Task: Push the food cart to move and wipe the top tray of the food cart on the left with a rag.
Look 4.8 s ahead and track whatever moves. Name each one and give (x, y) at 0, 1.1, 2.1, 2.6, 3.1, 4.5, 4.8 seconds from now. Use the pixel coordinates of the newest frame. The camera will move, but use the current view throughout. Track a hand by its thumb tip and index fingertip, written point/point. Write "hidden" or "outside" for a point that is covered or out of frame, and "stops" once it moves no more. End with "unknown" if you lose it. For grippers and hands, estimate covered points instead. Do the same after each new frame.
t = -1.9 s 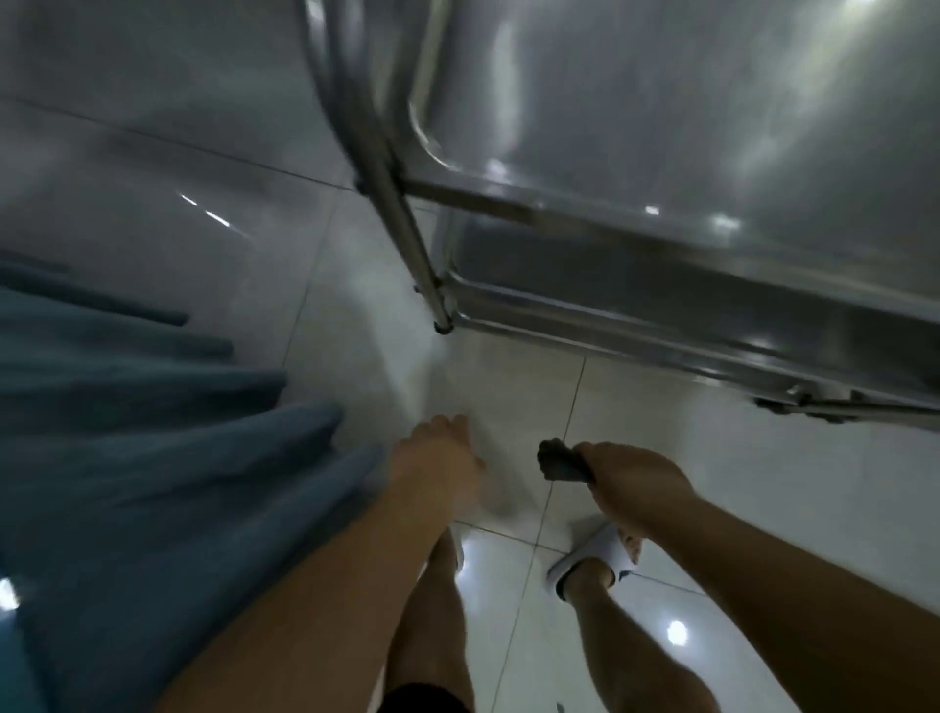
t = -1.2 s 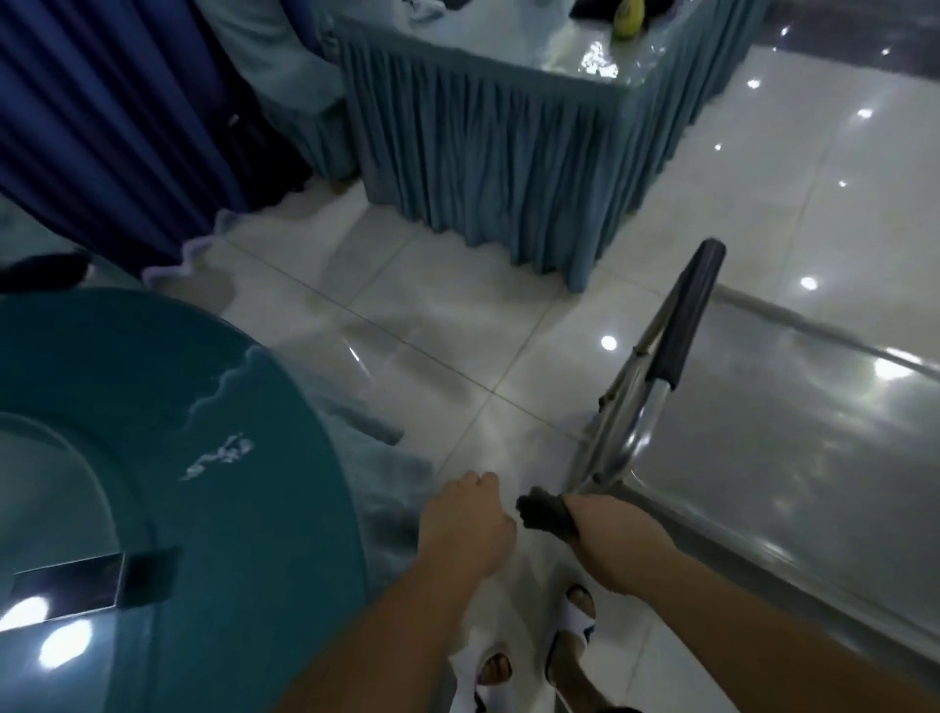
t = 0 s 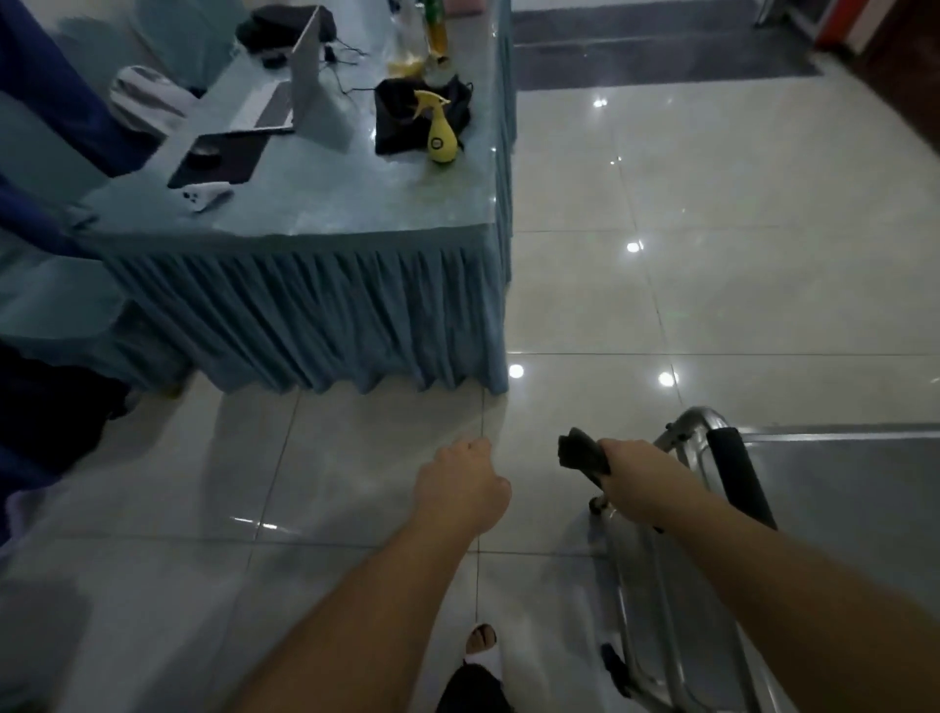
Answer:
dark folded rag: (583, 454) (619, 248) (799, 230) (913, 224) outside (894, 436) (869, 484)
left hand: (497, 473)/(485, 451) (580, 236)/(573, 227) (763, 169)/(769, 172) (889, 163)/(902, 169) outside (932, 402)/(936, 420) (895, 445)/(896, 463)
right hand: (603, 468)/(602, 468) (637, 260)/(634, 257) (799, 231)/(793, 241) (906, 230)/(906, 232) outside (880, 422)/(880, 431) (857, 475)/(857, 484)

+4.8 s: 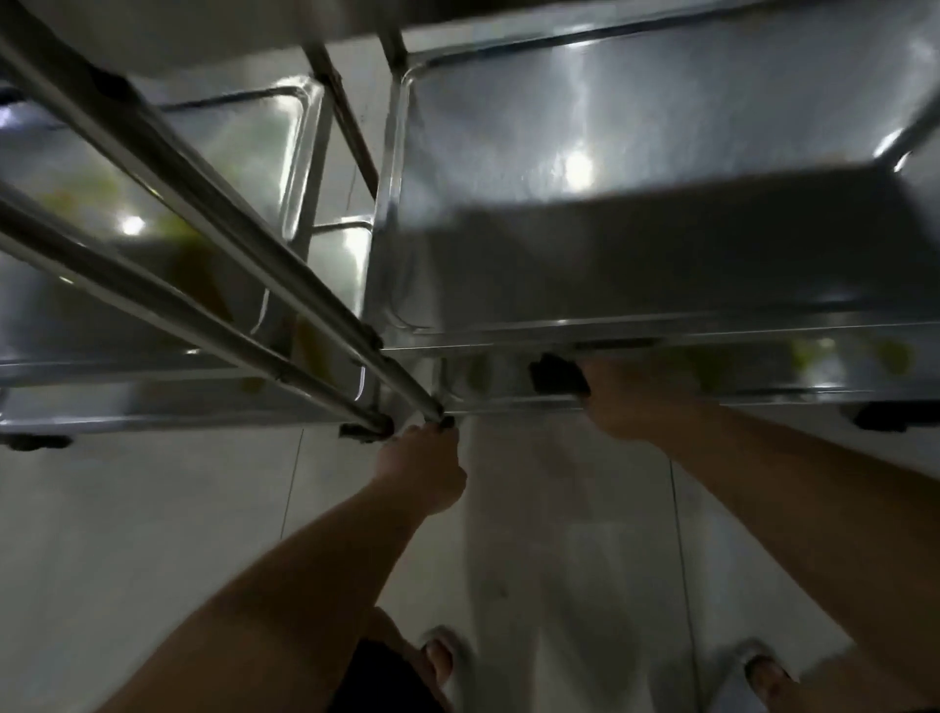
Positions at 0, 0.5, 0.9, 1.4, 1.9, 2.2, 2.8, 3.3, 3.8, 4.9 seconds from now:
dark folded rag: (560, 376) (521, 339) (457, 363) (481, 374) (602, 307) (468, 354) (550, 280) (514, 348) (459, 319) (606, 375)
left hand: (451, 467)/(452, 437) (455, 436)/(450, 430) (438, 402)/(427, 399) (428, 378)/(426, 383) (428, 383)/(426, 389) (427, 382)/(429, 389) (430, 383)/(426, 388) (433, 385)/(425, 388) (428, 381)/(429, 388) (522, 440)/(519, 445)
right hand: (579, 391)/(576, 378) (527, 341)/(522, 338) (466, 379)/(463, 353) (465, 394)/(468, 361) (570, 309)/(601, 293) (458, 383)/(451, 343) (514, 283)/(542, 257) (503, 373)/(495, 337) (434, 337)/(439, 303) (598, 402)/(587, 362)

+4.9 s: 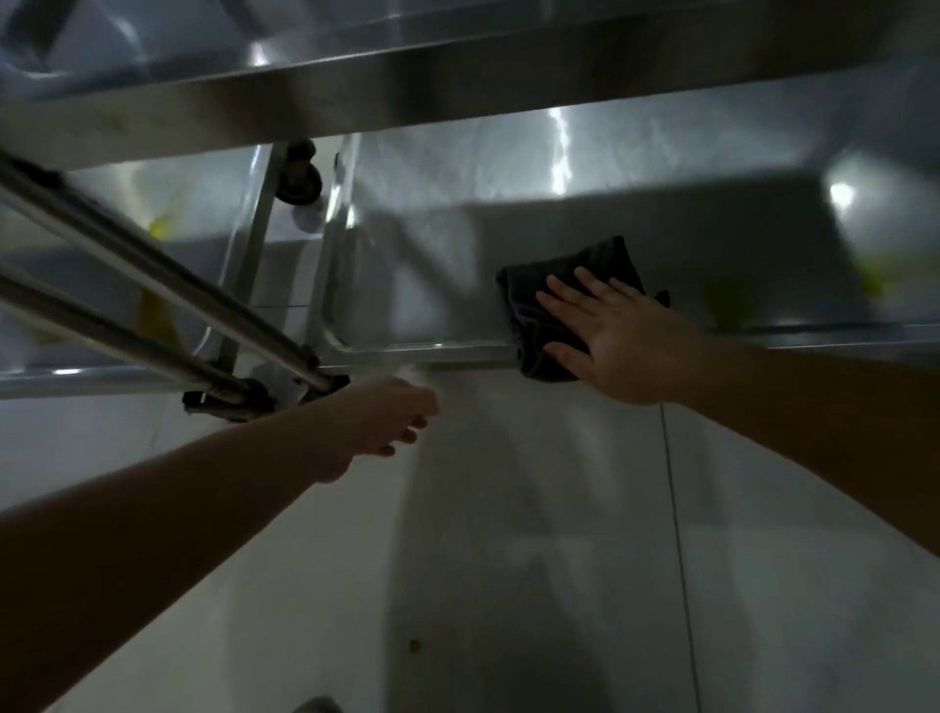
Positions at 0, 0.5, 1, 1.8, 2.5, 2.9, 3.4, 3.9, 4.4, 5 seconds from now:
dark folded rag: (566, 301) (765, 291) outside outside (901, 266) (927, 299) outside (724, 257) (701, 165) (857, 249)
left hand: (432, 406)/(429, 416) (592, 323)/(577, 309) (640, 308)/(613, 254) (627, 308)/(580, 253) (622, 316)/(579, 257) (617, 320)/(576, 264) (613, 320)/(577, 259) (611, 316)/(575, 257) (534, 306)/(503, 262) (531, 313)/(503, 264)
right hand: (550, 339)/(540, 288) (747, 321)/(730, 269) outside outside (894, 306)/(871, 247) (874, 323)/(894, 285) outside (711, 299)/(695, 244) (644, 168)/(682, 134) (795, 246)/(843, 224)

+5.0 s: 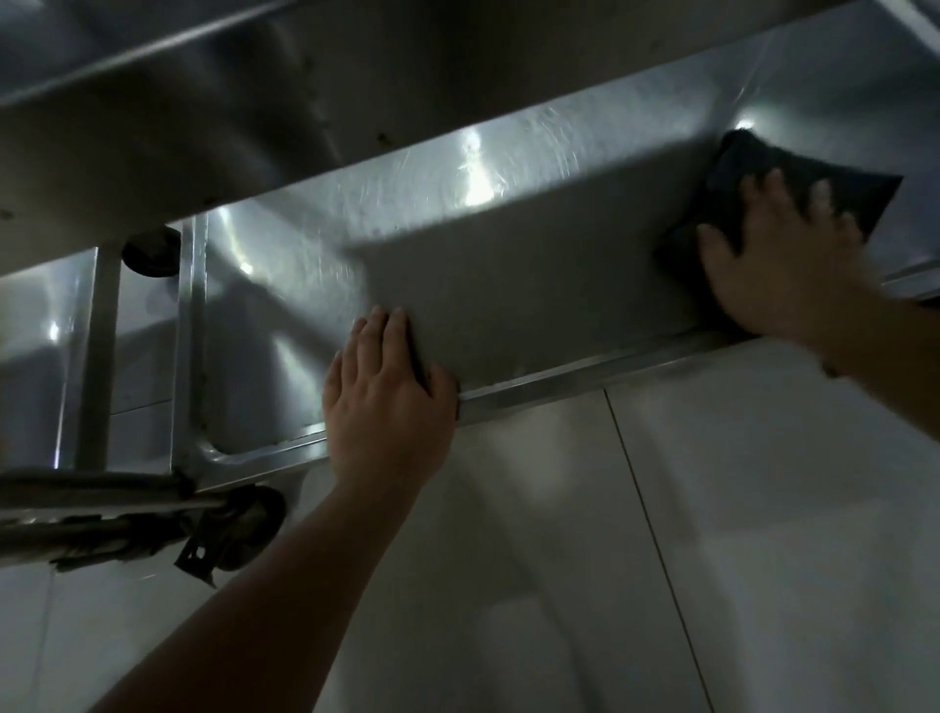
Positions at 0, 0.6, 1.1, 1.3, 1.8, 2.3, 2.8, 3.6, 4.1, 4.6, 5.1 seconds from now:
dark folded rag: (767, 213) (766, 234) outside (769, 281) (514, 372) (508, 543) hidden hidden hidden hidden hidden
left hand: (433, 365)/(391, 312) (433, 362)/(392, 308) (440, 365)/(399, 315) (443, 367)/(399, 316) (431, 388)/(399, 333) (399, 634)/(367, 525) unknown
right hand: (702, 224)/(747, 185) (744, 273)/(743, 208) outside (716, 325)/(755, 278) (540, 420)/(519, 375) (518, 566)/(543, 574) unknown

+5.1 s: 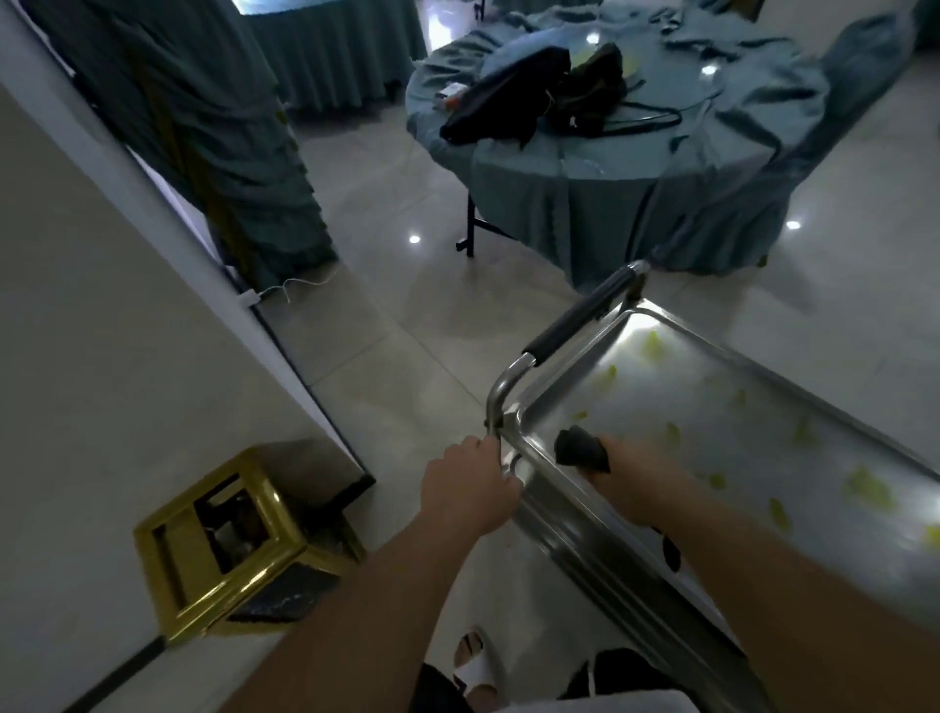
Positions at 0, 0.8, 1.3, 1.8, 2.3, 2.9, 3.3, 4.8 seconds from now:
dark folded rag: (583, 450) (631, 375) (638, 362) (542, 420) (622, 356) (596, 408) (639, 405) (744, 403)
left hand: (515, 469)/(494, 445) (594, 346)/(588, 330) (604, 320)/(609, 314) (618, 313)/(626, 286) (618, 312)/(625, 288) (618, 313)/(625, 290) (618, 313)/(623, 290) (623, 321)/(626, 299)
right hand: (582, 467)/(589, 474) (625, 381)/(630, 387) (627, 365)/(635, 375) (496, 427)/(522, 409) (574, 367)/(600, 346) (559, 418)/(584, 397) (613, 421)/(628, 401) (711, 398)/(733, 385)

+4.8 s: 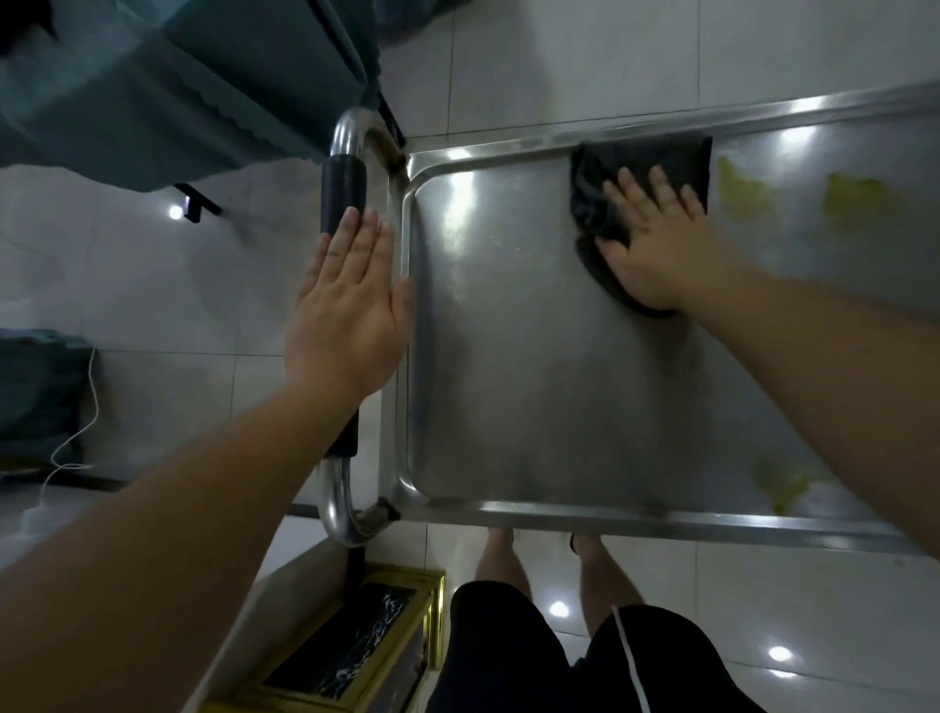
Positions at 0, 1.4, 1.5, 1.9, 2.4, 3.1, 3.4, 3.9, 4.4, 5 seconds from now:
dark folded rag: (640, 209) (779, 470) (777, 453) (819, 169) (840, 381) (428, 479) (737, 444) (525, 395) (640, 365) (476, 327)
right hand: (599, 240)/(608, 187) (772, 540)/(755, 467) (784, 519)/(758, 450) (781, 193)/(789, 140) (795, 416)/(809, 356) (414, 542)/(411, 480) (702, 487)/(720, 413) (472, 431)/(508, 372) (616, 420)/(621, 348) (427, 365)/(452, 305)

